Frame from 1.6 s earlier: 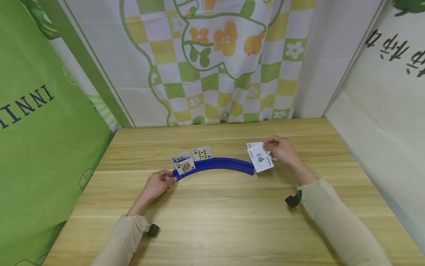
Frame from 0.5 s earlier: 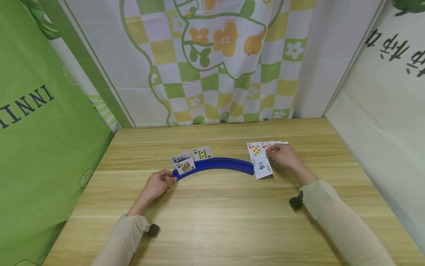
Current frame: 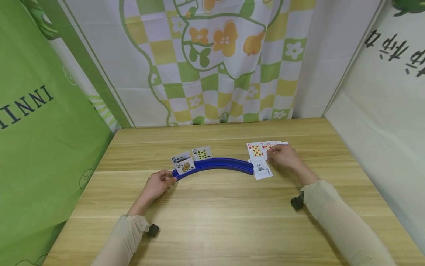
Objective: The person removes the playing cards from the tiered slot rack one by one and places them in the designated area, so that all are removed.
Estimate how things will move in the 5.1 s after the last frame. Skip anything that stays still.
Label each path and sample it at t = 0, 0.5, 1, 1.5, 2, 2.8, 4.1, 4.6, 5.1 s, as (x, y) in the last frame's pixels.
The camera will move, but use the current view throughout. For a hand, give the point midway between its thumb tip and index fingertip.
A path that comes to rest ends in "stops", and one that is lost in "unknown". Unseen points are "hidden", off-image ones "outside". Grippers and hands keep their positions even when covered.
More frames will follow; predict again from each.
right hand: (271, 155) (267, 153) (262, 152) (258, 151) (250, 150) (241, 150) (226, 149) (222, 149) (220, 149)

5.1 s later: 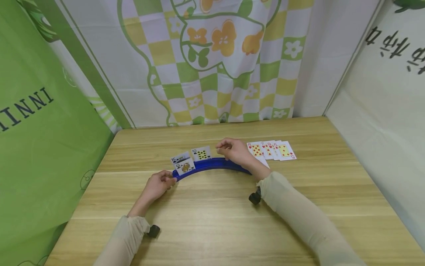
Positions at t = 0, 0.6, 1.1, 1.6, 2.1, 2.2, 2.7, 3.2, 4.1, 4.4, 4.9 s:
ten of spades card: (203, 154) (203, 154) (202, 154) (202, 155) (203, 152) (204, 152) (209, 154) (216, 154) (229, 154) (232, 154) (239, 153)
right hand: (219, 149) (214, 149) (213, 149) (212, 150) (213, 146) (213, 145) (216, 144) (223, 144) (236, 144) (239, 144) (245, 143)

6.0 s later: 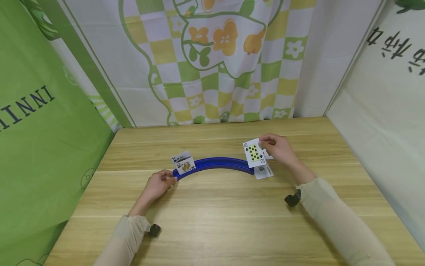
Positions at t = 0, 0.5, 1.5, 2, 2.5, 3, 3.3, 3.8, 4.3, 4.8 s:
ten of spades card: (254, 153) (261, 154) (269, 161) (271, 163) stops
right hand: (261, 142) (268, 143) (275, 149) (280, 152) (279, 151) (274, 149) (271, 149) (266, 149) (260, 149) (254, 148)

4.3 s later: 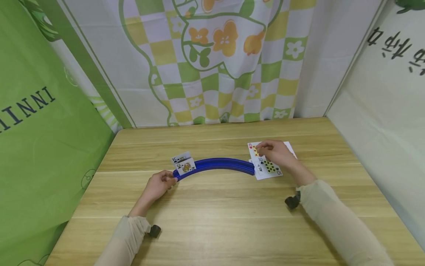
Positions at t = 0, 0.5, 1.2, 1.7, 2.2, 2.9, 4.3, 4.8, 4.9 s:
right hand: (260, 149) (254, 149) (243, 150) (235, 152) (226, 153) (217, 155) (204, 158) (200, 159) (198, 159)

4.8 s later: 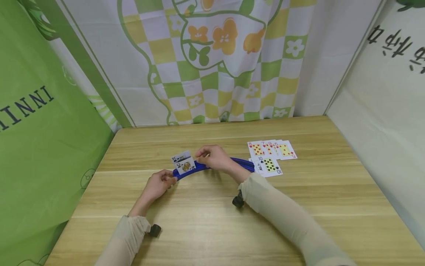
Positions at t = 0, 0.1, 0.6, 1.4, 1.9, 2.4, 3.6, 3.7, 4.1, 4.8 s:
queen of clubs card: (187, 166) (187, 166) (187, 166) (188, 165) (194, 167) (201, 166) (216, 163) (217, 163) (220, 162) (229, 160)
right hand: (199, 158) (198, 158) (196, 160) (196, 158) (201, 157) (207, 156) (221, 152) (222, 151) (226, 151) (235, 149)

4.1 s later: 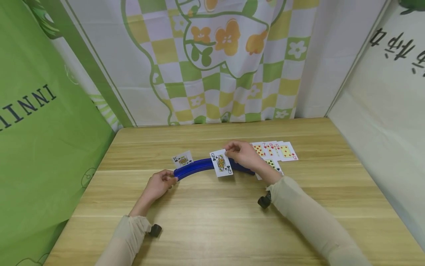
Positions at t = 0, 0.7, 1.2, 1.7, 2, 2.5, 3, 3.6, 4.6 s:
queen of clubs card: (221, 163) (230, 161) (237, 159) (244, 157) (248, 156) (257, 155) (264, 155) (273, 157) (281, 165)
right hand: (227, 151) (236, 149) (244, 147) (251, 146) (256, 144) (265, 143) (273, 144) (281, 145) (288, 154)

